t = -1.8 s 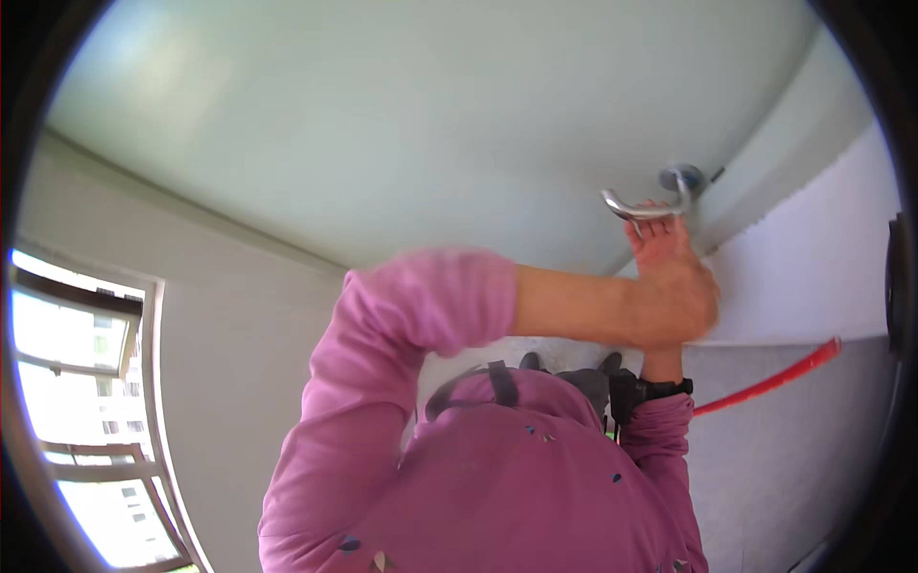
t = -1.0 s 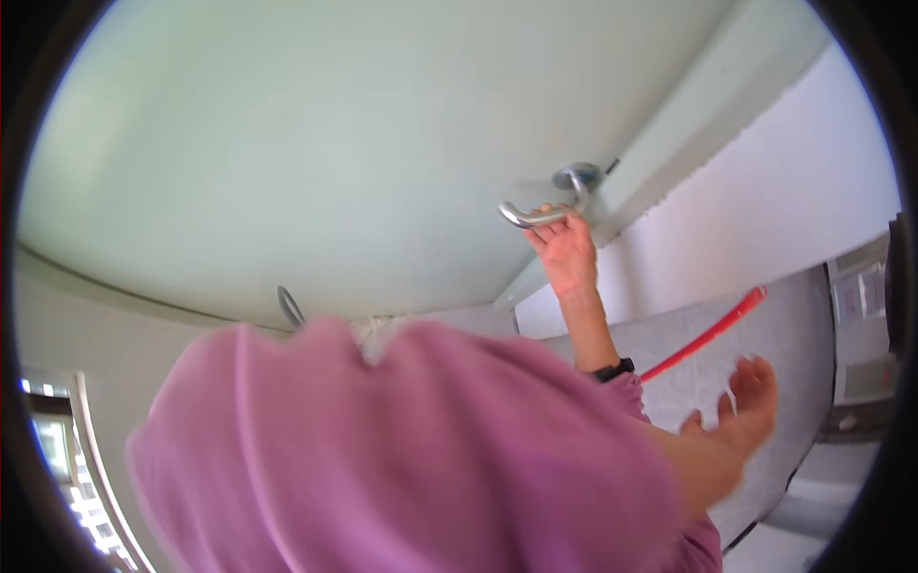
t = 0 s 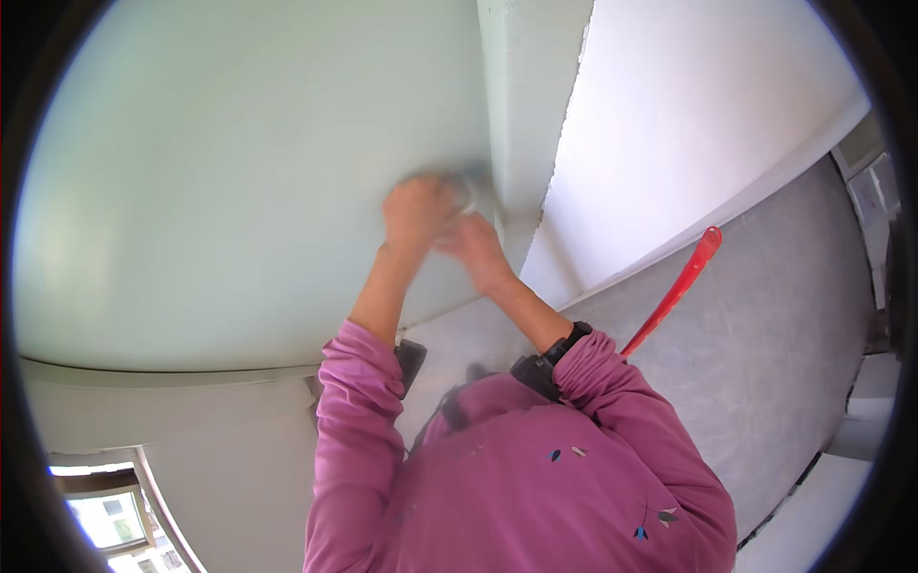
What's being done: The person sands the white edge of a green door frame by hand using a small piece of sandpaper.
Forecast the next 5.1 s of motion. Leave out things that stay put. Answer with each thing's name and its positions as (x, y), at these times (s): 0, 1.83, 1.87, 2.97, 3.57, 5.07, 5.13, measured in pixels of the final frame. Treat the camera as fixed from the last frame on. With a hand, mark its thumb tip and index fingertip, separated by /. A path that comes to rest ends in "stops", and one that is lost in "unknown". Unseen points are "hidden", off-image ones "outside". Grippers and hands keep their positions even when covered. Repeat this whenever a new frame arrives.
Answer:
right hand: (458, 214)/(445, 215) (433, 225)/(428, 227) (432, 226)/(428, 228) (461, 217)/(445, 222) stops

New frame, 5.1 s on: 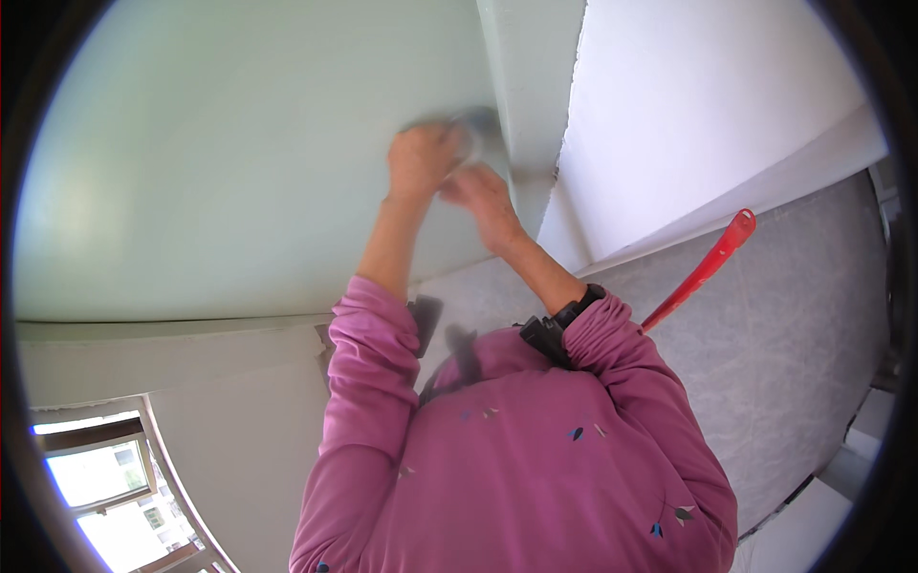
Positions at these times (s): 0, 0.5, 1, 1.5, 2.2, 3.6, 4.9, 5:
small gray piece of sandpaper: hidden hidden hidden (416, 158) (454, 138) (461, 134) (481, 116) (478, 116)
left hand: (454, 130)/(439, 148) (458, 127)/(439, 147) (453, 130)/(442, 143) (423, 152)/(422, 152) (446, 132)/(435, 148) (469, 144)/(463, 148) (468, 127)/(468, 113) (467, 124)/(468, 112)

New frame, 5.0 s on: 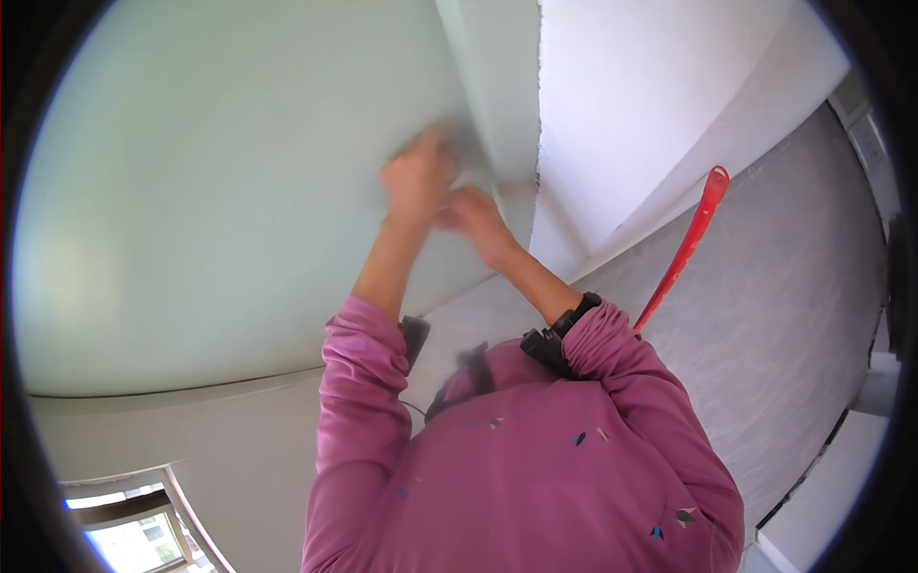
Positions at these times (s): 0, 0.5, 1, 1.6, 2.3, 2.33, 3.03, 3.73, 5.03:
small gray piece of sandpaper: (452, 140) (435, 142) (431, 143) (426, 144) hidden hidden hidden hidden hidden
left hand: (444, 149)/(442, 138) (432, 149)/(425, 146) stops
right hand: (450, 191)/(440, 198) (441, 198)/(435, 204) (438, 200)/(433, 205) (432, 218)/(431, 210) (433, 203)/(431, 208) stops

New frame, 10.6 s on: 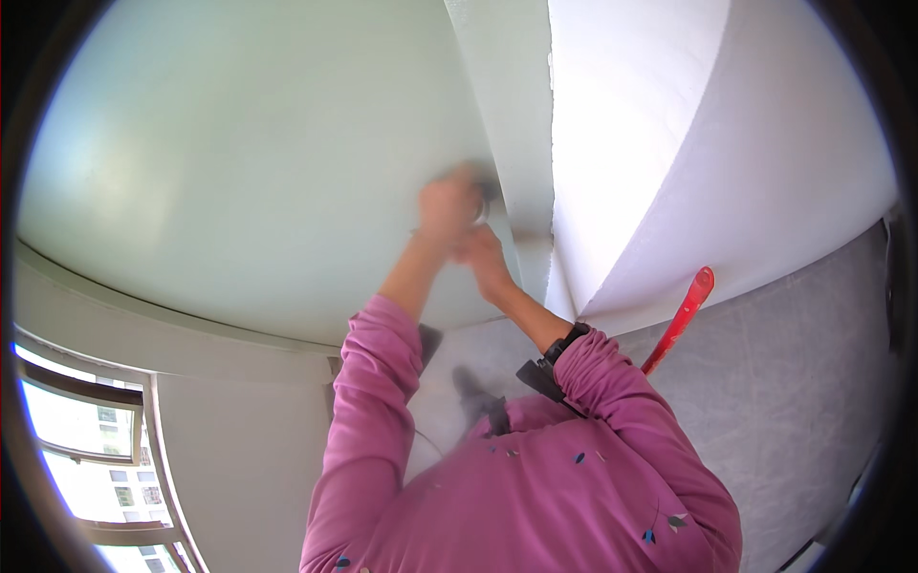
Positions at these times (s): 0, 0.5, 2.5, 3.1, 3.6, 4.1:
left hand: (473, 189)/(464, 185) (479, 189)/(473, 186) (473, 255)/(472, 221) stops
right hand: (462, 230)/(457, 232) (468, 234)/(464, 236) (498, 203)/(500, 206) (499, 202)/(500, 204) (515, 189)/(511, 198) (508, 196)/(502, 202)

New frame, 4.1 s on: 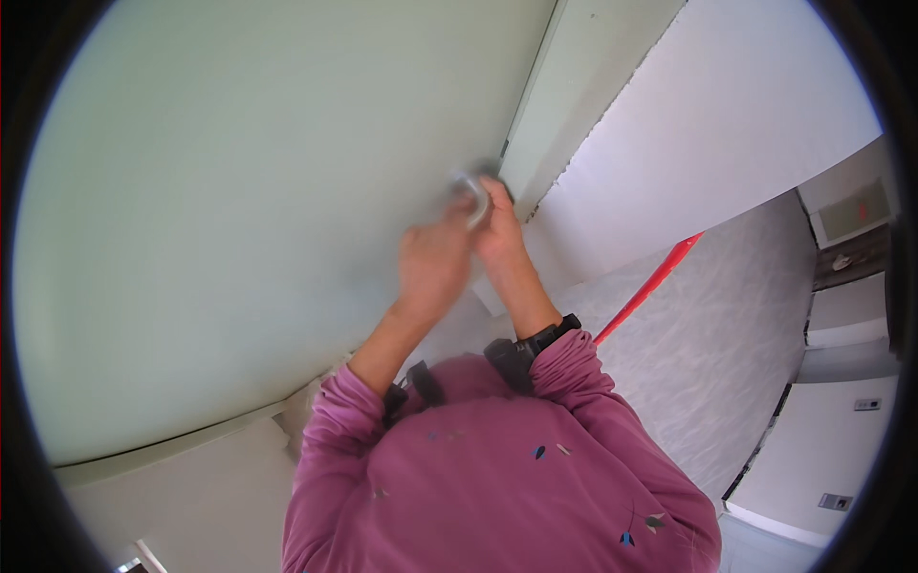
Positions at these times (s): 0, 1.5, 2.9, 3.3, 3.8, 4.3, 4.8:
left hand: (462, 255)/(463, 209) (447, 249)/(453, 221) (445, 251)/(450, 226) (449, 251)/(455, 223) stops
right hand: (485, 177)/(477, 185) (470, 183)/(460, 180) (473, 182)/(459, 179) (468, 182)/(457, 179) (468, 181)/(457, 180) (473, 181)/(460, 181) (479, 180)/(464, 185)

